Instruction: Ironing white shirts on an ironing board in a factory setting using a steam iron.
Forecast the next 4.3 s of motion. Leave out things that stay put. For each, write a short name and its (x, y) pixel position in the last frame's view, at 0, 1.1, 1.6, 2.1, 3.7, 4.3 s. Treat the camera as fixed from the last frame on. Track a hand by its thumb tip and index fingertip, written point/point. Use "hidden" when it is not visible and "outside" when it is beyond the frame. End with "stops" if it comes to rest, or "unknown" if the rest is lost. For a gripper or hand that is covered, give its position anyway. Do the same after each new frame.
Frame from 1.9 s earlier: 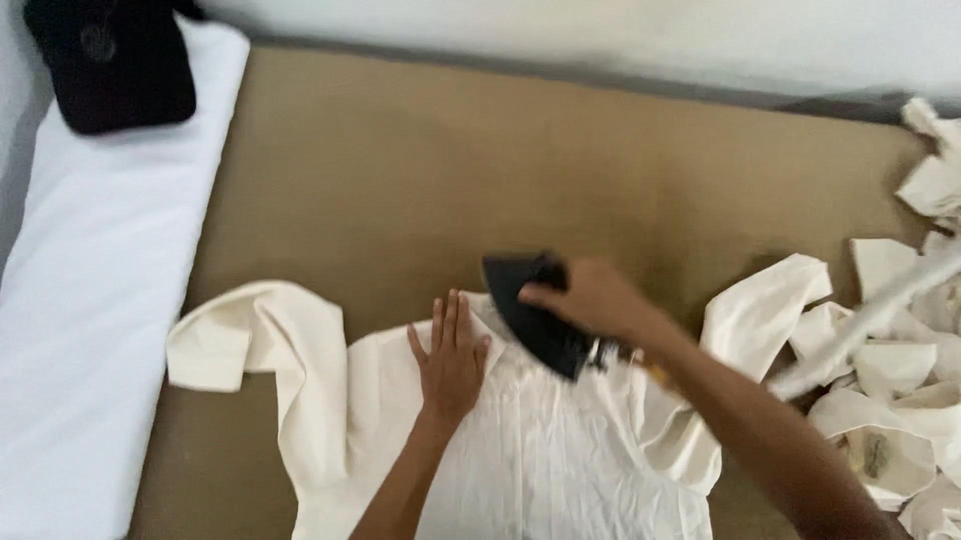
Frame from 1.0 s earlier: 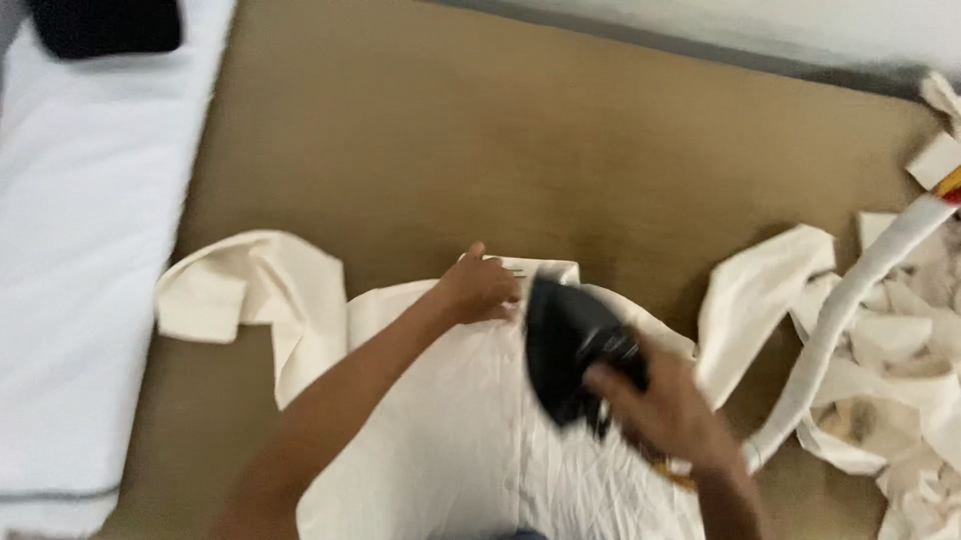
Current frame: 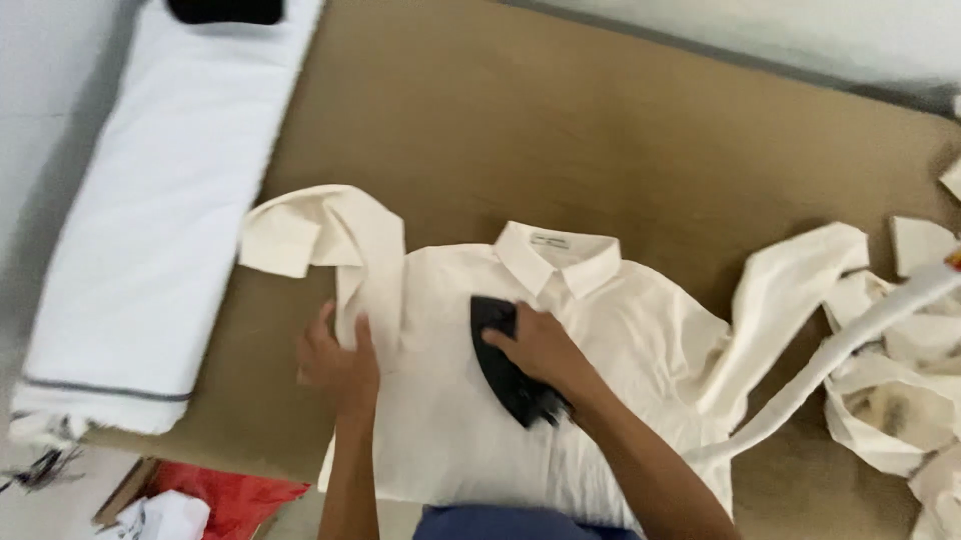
black steam iron: (515, 361) (570, 430) (669, 509) (843, 459) (811, 425) (760, 281)
cream long-sleeved shirt: (526, 397) (513, 418) (521, 378) (529, 386) (533, 251) (536, 270)
left hand: (369, 313)/(331, 306) (393, 398)/(387, 386) (740, 390)/(734, 346) (485, 269)/(472, 246) (724, 402)/(733, 379) (771, 426)/(773, 392)
right hand: (486, 326)/(513, 314) (540, 407)/(558, 382) (623, 489)/(631, 467) (803, 396)/(828, 375) (784, 392)/(789, 354) (723, 246)/(744, 252)

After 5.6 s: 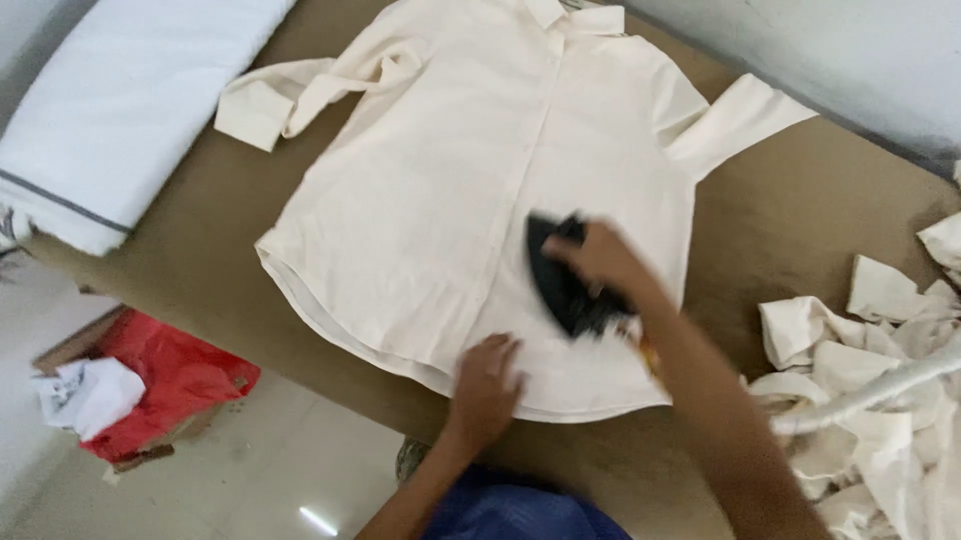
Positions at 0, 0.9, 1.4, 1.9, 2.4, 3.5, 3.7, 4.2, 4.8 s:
black steam iron: (571, 278) (623, 281) (529, 255) (493, 262) (401, 352) (319, 292) (371, 220) (312, 229) (412, 283)
cream long-sleeved shirt: (495, 218) (502, 196) (509, 205) (507, 191) (496, 205) (422, 116) (444, 134) (469, 140) (467, 180)
left hand: (519, 378)/(512, 344) (446, 357)/(454, 349) (450, 372)/(454, 364) (319, 300)/(311, 271) (253, 229)/(254, 217) outside (296, 160)/(292, 140) (245, 221)/(244, 238) (294, 147)/(291, 157)
right hand: (547, 251)/(567, 257) (603, 258)/(625, 278) (511, 216)/(533, 233) (460, 225)/(483, 251) (336, 328)/(376, 337) (251, 264)/(293, 263) (321, 146)/(354, 159) (235, 184)/(275, 193) (405, 208)/(408, 235)

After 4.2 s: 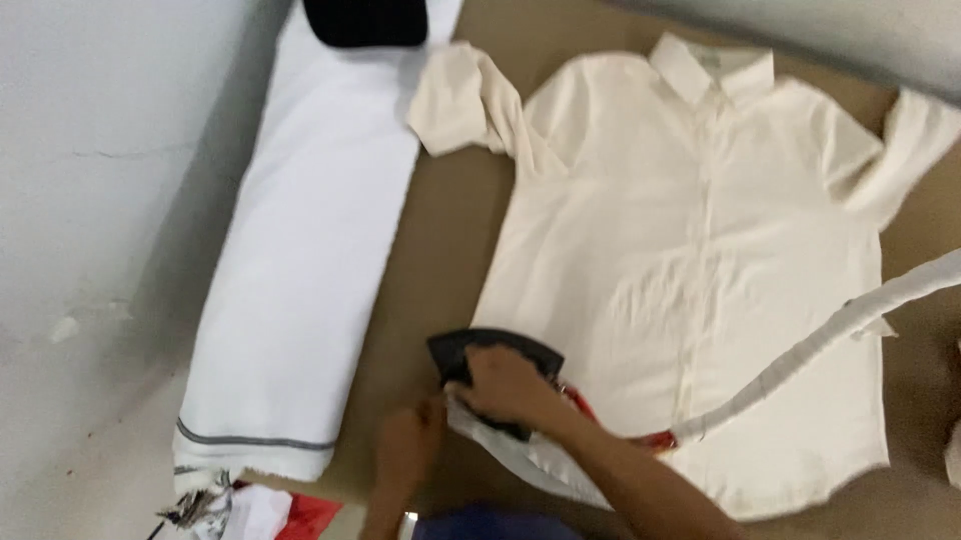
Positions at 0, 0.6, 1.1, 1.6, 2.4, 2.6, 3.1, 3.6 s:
black steam iron: (494, 378) (615, 412) (576, 357) (648, 329) (873, 489) (906, 429) (954, 375) (954, 375)
cream long-sleeved shirt: (683, 278) (671, 307) (681, 300) (682, 305) (682, 305) (648, 293) (654, 355) (599, 494)
left hand: (443, 402)/(437, 413) (484, 322)/(472, 325) (472, 398)/(454, 396) (687, 495)/(687, 454) (617, 450)/(613, 436) (501, 357)/(459, 344) (457, 440)/(411, 430) (567, 425)/(563, 386)
right hand: (447, 387)/(474, 372) (643, 373)/(648, 397) (557, 353)/(569, 343) (666, 327)/(675, 332) (943, 477)/(939, 486) outside (819, 516)/(828, 509) (735, 455)/(750, 416)

